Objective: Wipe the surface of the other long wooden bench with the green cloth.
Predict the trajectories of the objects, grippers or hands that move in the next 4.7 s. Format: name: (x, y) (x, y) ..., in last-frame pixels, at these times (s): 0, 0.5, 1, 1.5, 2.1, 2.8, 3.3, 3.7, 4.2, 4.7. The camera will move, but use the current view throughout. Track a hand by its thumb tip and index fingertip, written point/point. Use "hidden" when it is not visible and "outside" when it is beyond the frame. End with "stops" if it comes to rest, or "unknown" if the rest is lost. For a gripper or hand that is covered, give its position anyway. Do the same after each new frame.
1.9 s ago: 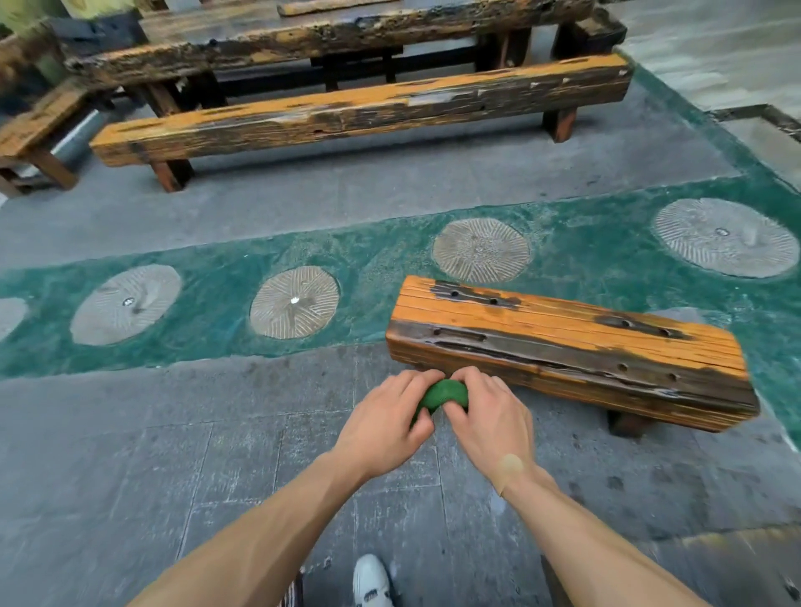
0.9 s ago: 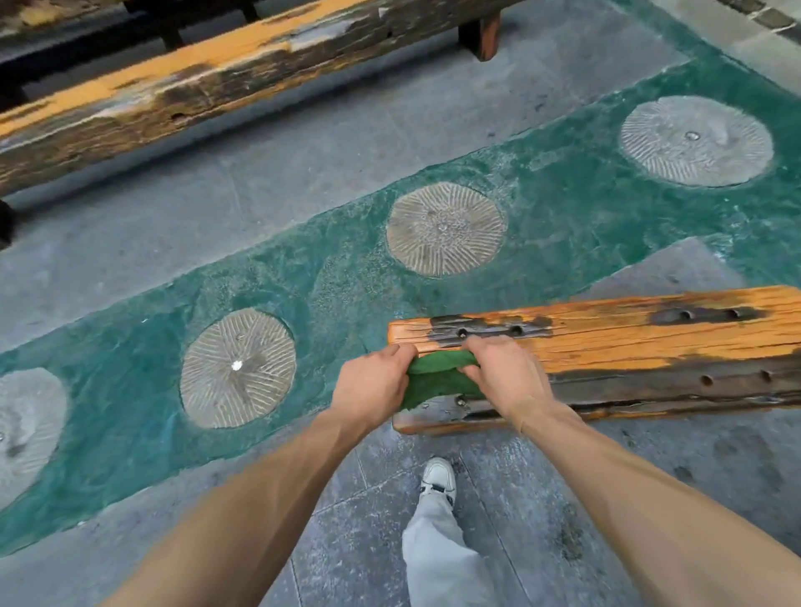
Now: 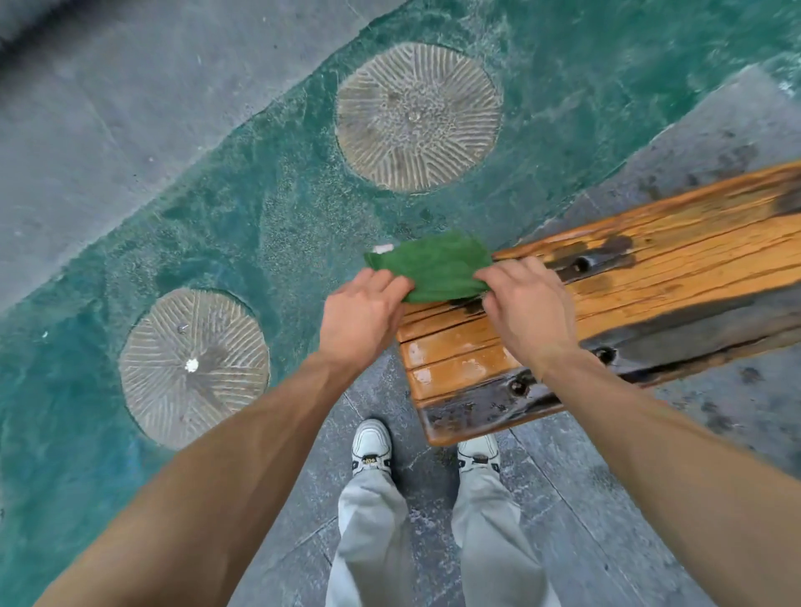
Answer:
green cloth: (432, 267) (447, 335) (445, 307) (471, 381) (478, 324) (619, 322) (550, 347) (497, 308) (696, 270) outside
left hand: (399, 300)/(399, 293) (449, 357)/(452, 323) (436, 314)/(441, 280) (474, 423)/(482, 384) (474, 332)/(482, 298) (638, 351)/(646, 311) (546, 370)/(557, 338) (505, 321)/(499, 291) (702, 296)/(710, 260) outside
right hand: (497, 295)/(484, 278) (473, 359)/(478, 328) (443, 312)/(463, 281) (486, 419)/(505, 387) (488, 325)/(512, 295) (648, 345)/(669, 315) (557, 363)/(586, 336) (512, 310)/(528, 276) (717, 288)/(739, 258) outside

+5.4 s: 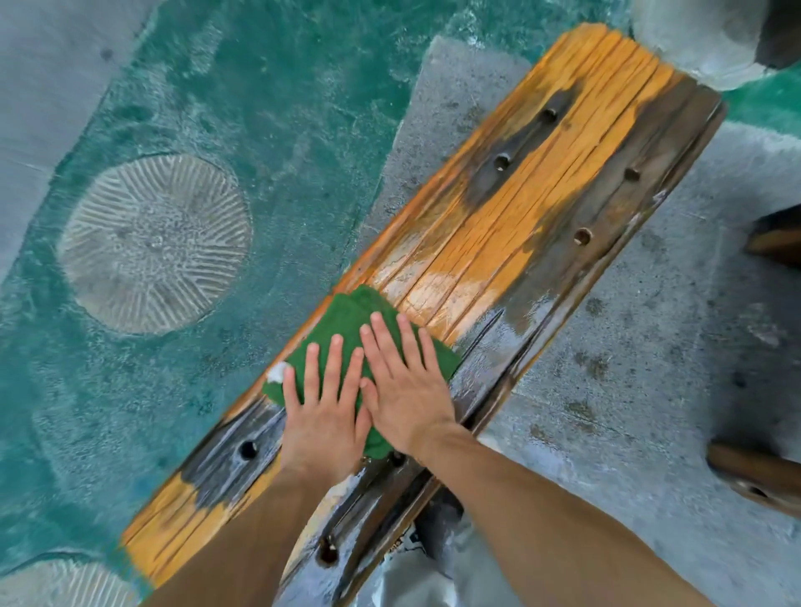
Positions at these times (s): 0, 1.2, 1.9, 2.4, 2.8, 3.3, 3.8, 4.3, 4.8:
green cloth: (359, 367) (633, 108) (569, 85) (503, 162) (578, 153) (650, 104) (569, 211) (447, 332) (400, 386)
left hand: (365, 396)/(351, 353) (654, 131)/(649, 89) (561, 99)/(551, 62) (496, 179)/(476, 148) (591, 181)/(569, 145) (667, 123)/(670, 82) (581, 239)/(586, 194) (448, 372)/(442, 319) (416, 430)/(395, 371)
right hand: (365, 373)/(372, 322) (659, 113)/(666, 80) (566, 79)/(573, 46) (502, 161)/(500, 125) (595, 164)/(595, 127) (676, 113)/(689, 79) (589, 227)/(605, 190) (450, 350)/(465, 304) (411, 421)/(417, 361)

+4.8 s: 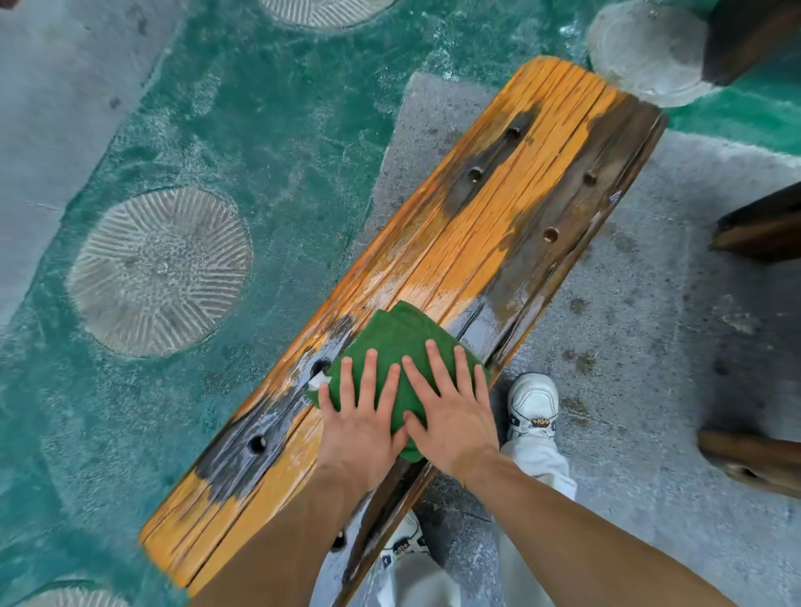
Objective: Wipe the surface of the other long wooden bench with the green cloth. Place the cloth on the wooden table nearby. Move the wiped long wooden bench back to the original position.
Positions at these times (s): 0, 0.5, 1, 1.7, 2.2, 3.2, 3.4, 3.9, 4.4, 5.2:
green cloth: (396, 375) (369, 419) (449, 326) (598, 136) (646, 90) outside hidden hidden hidden hidden
left hand: (412, 415)/(390, 362) (383, 463)/(357, 416) (467, 363)/(440, 311) (601, 176)/(587, 136) (639, 94)/(622, 85) outside outside unknown
right hand: (407, 407)/(410, 352) (383, 460)/(376, 406) (472, 352)/(481, 306) (606, 170)/(623, 136) (654, 87)/(658, 102) outside unknown

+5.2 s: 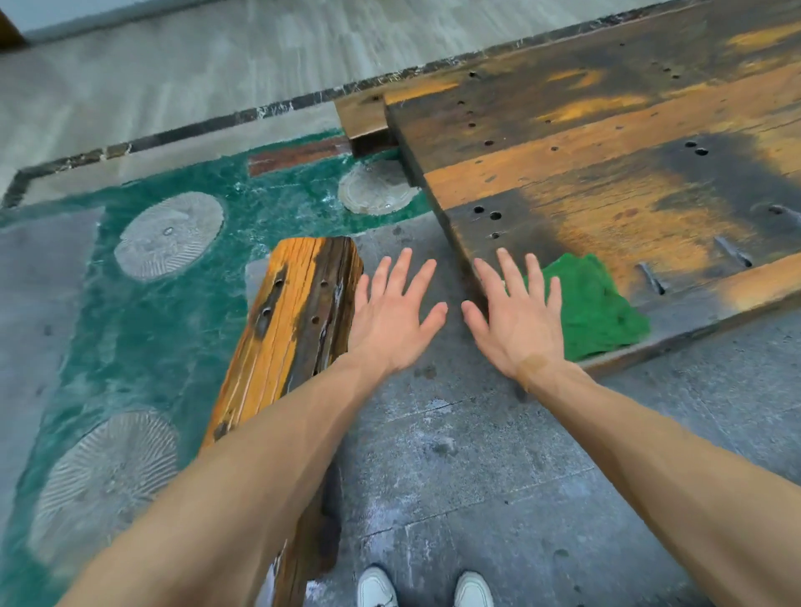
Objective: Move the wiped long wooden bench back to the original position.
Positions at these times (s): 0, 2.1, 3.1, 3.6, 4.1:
backless orange and black wooden bench: (275, 375) hidden hidden hidden (323, 388)

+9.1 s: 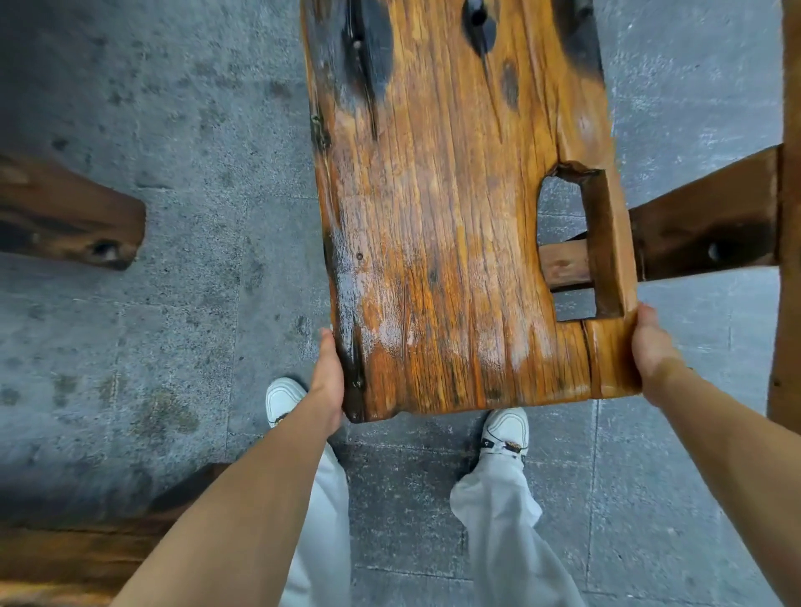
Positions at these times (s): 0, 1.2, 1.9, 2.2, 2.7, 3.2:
long wooden bench with backrest: (461, 88) (453, 55) (392, 15) (363, 10) (306, 1) (307, 5)
left hand: (332, 320)/(358, 345) (330, 338)/(337, 353) (258, 342)/(291, 363) (214, 336)/(252, 357) (137, 325)/(174, 348) (136, 325)/(168, 350)
right hand: (647, 299)/(619, 326) (645, 310)/(613, 334) (556, 331)/(530, 354) (509, 345)/(475, 366) (432, 356)/(398, 373) (432, 355)/(412, 379)

